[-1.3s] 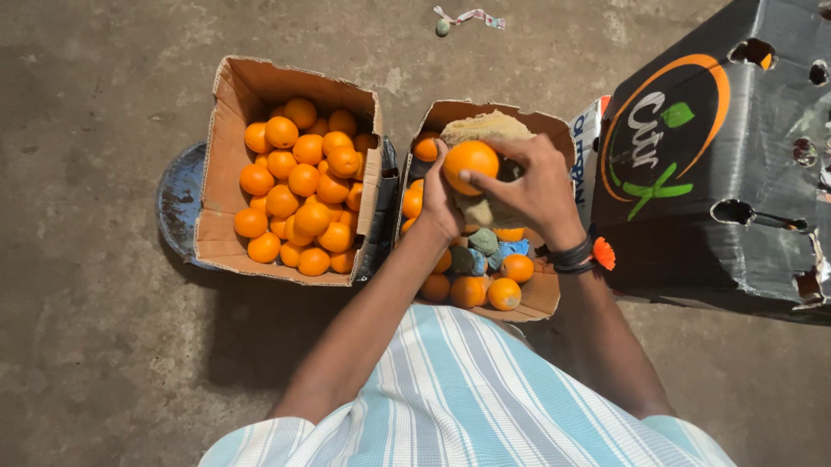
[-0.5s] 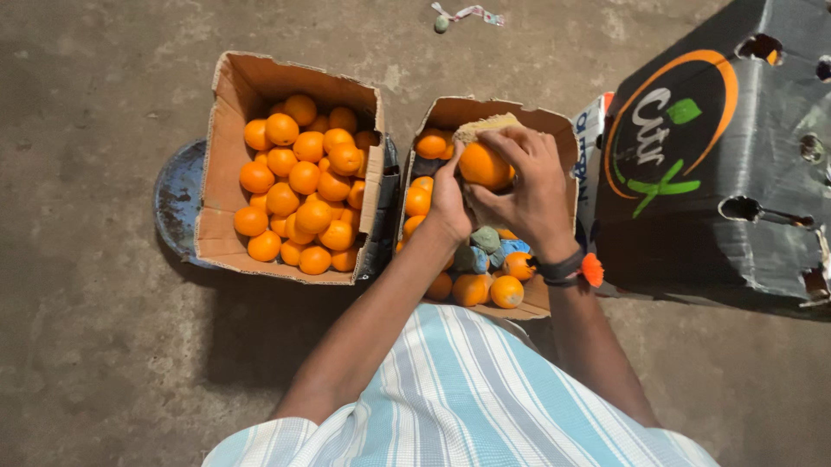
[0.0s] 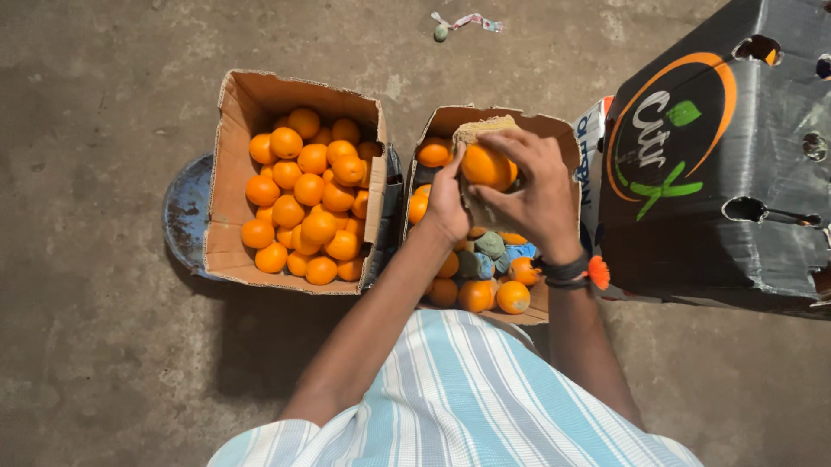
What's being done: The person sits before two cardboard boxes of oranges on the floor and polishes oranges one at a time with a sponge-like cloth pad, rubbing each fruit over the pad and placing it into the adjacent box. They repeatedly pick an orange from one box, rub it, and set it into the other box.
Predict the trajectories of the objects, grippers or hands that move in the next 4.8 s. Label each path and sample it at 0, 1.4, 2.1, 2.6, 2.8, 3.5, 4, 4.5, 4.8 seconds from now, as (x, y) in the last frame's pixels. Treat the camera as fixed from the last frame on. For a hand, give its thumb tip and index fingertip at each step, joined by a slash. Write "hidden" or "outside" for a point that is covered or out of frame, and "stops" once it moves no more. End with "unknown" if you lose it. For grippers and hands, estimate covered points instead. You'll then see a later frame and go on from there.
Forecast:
beige cloth pad: (483, 130) (477, 186) (475, 136) (478, 140) (483, 146) (486, 206) (468, 149) (469, 141) (482, 204)
orange: (487, 165) (496, 150) (487, 169) (479, 175) (482, 182) (479, 170) (480, 182) (470, 179) (492, 142)
left hand: (459, 143)/(491, 142) (454, 142)/(489, 137) (446, 150)/(481, 143) (447, 151)/(481, 149) (454, 153)/(488, 153) (445, 149)/(481, 145) (441, 149)/(476, 148) (436, 145)/(479, 152) (448, 154)/(475, 152)
right hand: (478, 191)/(487, 134) (482, 182)/(505, 126) (478, 193)/(492, 139) (474, 197)/(490, 146) (490, 193)/(496, 144) (478, 194)/(494, 140) (478, 205)/(504, 157) (459, 207)/(480, 144) (474, 163)/(512, 116)

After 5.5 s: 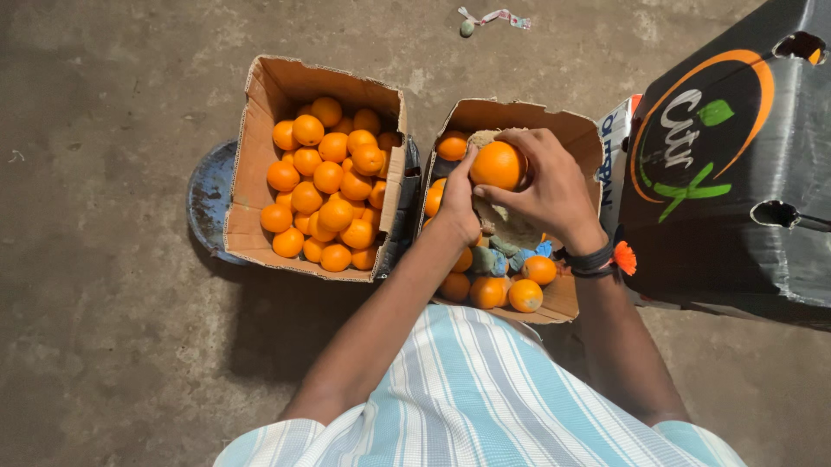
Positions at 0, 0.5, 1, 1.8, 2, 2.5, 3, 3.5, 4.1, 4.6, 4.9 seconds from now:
beige cloth pad: (501, 217) (503, 219) (499, 154) (451, 163) (426, 156) (436, 154) (477, 170) (489, 150) (482, 193) (488, 198) (499, 152)
orange: (496, 167) (497, 176) (498, 190) (300, 248) stops
orange: hidden hidden hidden hidden hidden (491, 209) (520, 164) (480, 189) (498, 166) (496, 164) (489, 200)
left hand: (472, 145)/(502, 153) (470, 146)/(506, 154) (474, 152)/(504, 159) (437, 144)/(433, 136) (411, 142)/(404, 132) (420, 140)/(428, 127) (460, 152)/(486, 144) (450, 146)/(495, 158) (460, 154)/(490, 150) (461, 153)/(493, 153) (465, 146)/(509, 167)
right hand: (477, 191)/(499, 133) (480, 202)/(499, 144) (482, 214)/(496, 154) (554, 136)/(549, 134) (456, 208)/(461, 189) (495, 192)/(474, 190) (500, 192)/(534, 137) (482, 203)/(502, 154) (486, 196)/(509, 143) (487, 202)/(510, 145) (497, 212)/(507, 169)

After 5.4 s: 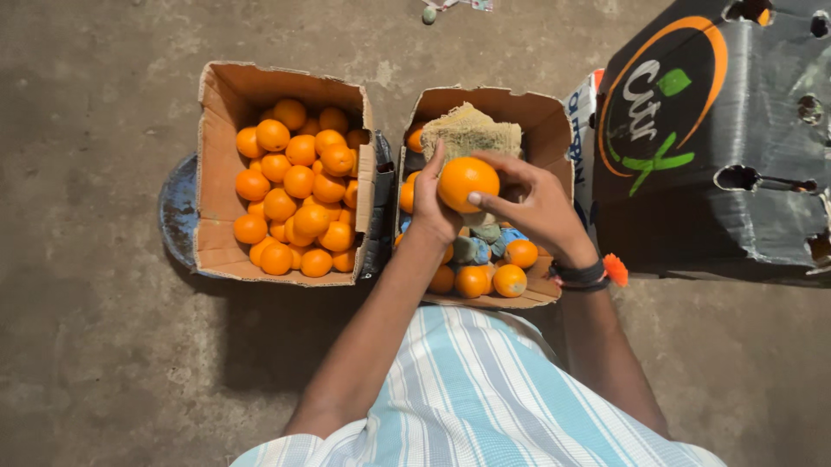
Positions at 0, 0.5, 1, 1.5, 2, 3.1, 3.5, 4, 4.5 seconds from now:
beige cloth pad: (473, 137) (467, 179) (469, 175) (461, 172) (460, 175) (469, 142) (462, 146) (462, 152) (470, 207)
orange: (467, 184) (495, 133) (503, 134) (494, 138) (489, 142) (463, 192) (475, 180) (474, 186) (474, 173)
left hand: (438, 143)/(479, 151) (447, 149)/(471, 139) (449, 152)/(473, 141) (438, 147)/(462, 137) (438, 146)/(465, 139) (439, 146)/(471, 149) (445, 154)/(481, 159) (449, 155)/(480, 160) (443, 155)/(470, 151)
right hand: (474, 197)/(477, 149) (468, 150)/(518, 106) (483, 162)/(514, 110) (476, 169)/(505, 106) (467, 173)/(498, 108) (459, 212)/(465, 148) (467, 203)/(484, 143) (463, 202)/(479, 147) (477, 200)/(495, 137)

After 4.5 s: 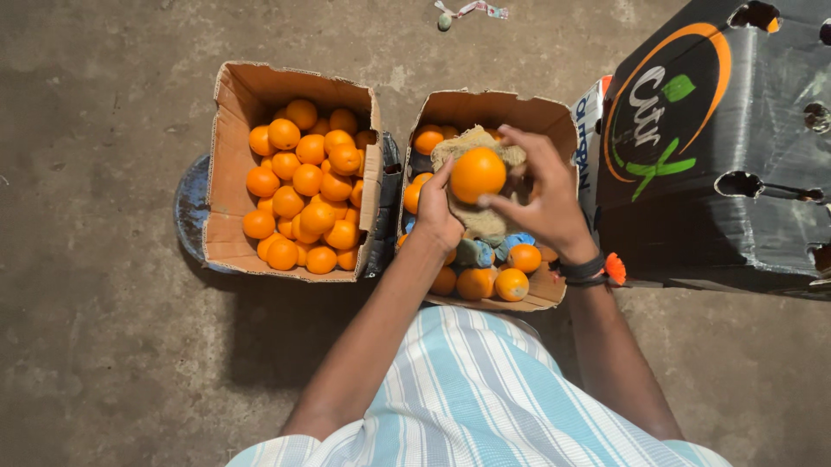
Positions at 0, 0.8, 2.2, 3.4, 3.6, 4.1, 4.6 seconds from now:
beige cloth pad: (475, 210) (464, 189) (473, 203) (471, 216) (476, 226) (470, 170) (467, 166)
orange: (478, 175) (487, 161) (473, 171) (485, 179) (485, 187) (476, 204) (474, 202)
left hand: (450, 158)/(477, 154) (445, 154)/(473, 146) (445, 155)/(471, 149) (455, 156)/(485, 156) (453, 162)/(484, 161) (451, 173)/(485, 172) (448, 166)/(478, 164)
right hand: (480, 202)/(500, 140) (472, 188)/(495, 132) (470, 193)/(491, 145) (492, 217)/(490, 159) (483, 224)/(495, 156) (472, 235)/(481, 166) (476, 232)/(481, 164)

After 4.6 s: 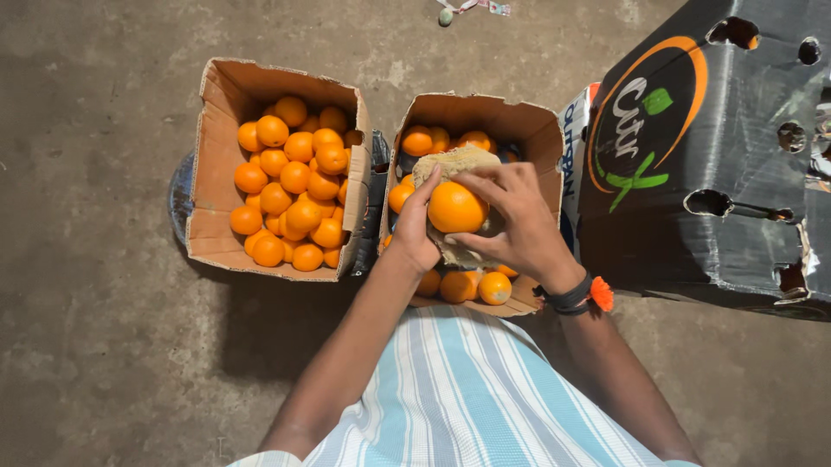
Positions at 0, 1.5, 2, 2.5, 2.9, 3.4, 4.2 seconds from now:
beige cloth pad: (454, 169) (464, 212) (470, 230) (454, 170) (470, 207) (469, 200) (458, 204)
orange: (456, 208) (486, 172) (468, 190) (458, 204) (498, 172) (505, 174) (490, 177)
right hand: (457, 237)/(462, 170) (466, 212)/(491, 148) (461, 221)/(482, 155) (453, 234)/(466, 165) (475, 199)/(514, 145) (492, 195)/(536, 140) (473, 204)/(501, 154)

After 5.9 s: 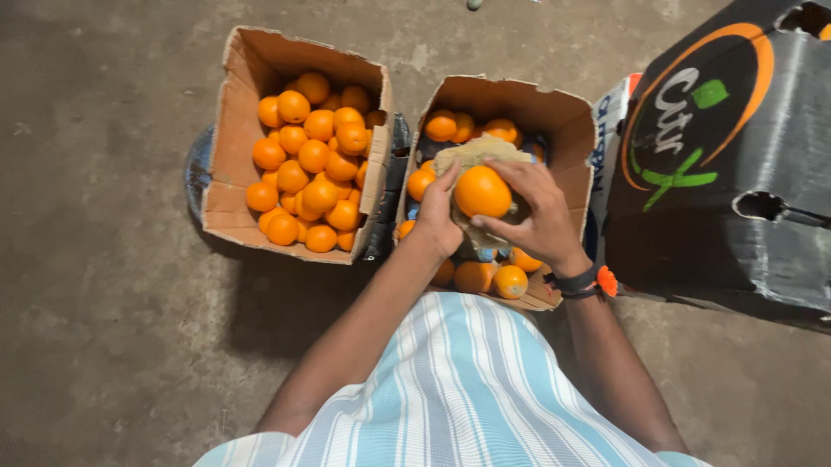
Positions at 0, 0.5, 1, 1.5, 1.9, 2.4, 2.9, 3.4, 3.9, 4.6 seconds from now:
beige cloth pad: (478, 158) (478, 156) (476, 169) (475, 162) (474, 210) (461, 197) (454, 203) (465, 205) (482, 188) (488, 173)
orange: (482, 193) (474, 193) (478, 209) (485, 192) (461, 128) (356, 190) stops
orange: (500, 132) (500, 132) (500, 132) (500, 132) (500, 132) (500, 132) (498, 135) (513, 170) (525, 166) (512, 180)
left hand: (457, 158)/(485, 157) (452, 156)/(486, 159) (456, 167)/(485, 166) (456, 161)/(485, 157) (449, 166)/(475, 164) (448, 166)/(463, 163) (443, 179)/(458, 175) (450, 177)/(476, 177) (467, 163)/(491, 158) (479, 166)/(508, 164)
right hand: (476, 222)/(491, 160) (470, 215)/(485, 159) (470, 228)/(482, 173) (482, 223)/(500, 171) (450, 154)/(474, 108) (555, 125)/(532, 129) (478, 142)/(501, 97) (492, 156)/(508, 150) (506, 192)/(533, 137) (496, 206)/(526, 152)

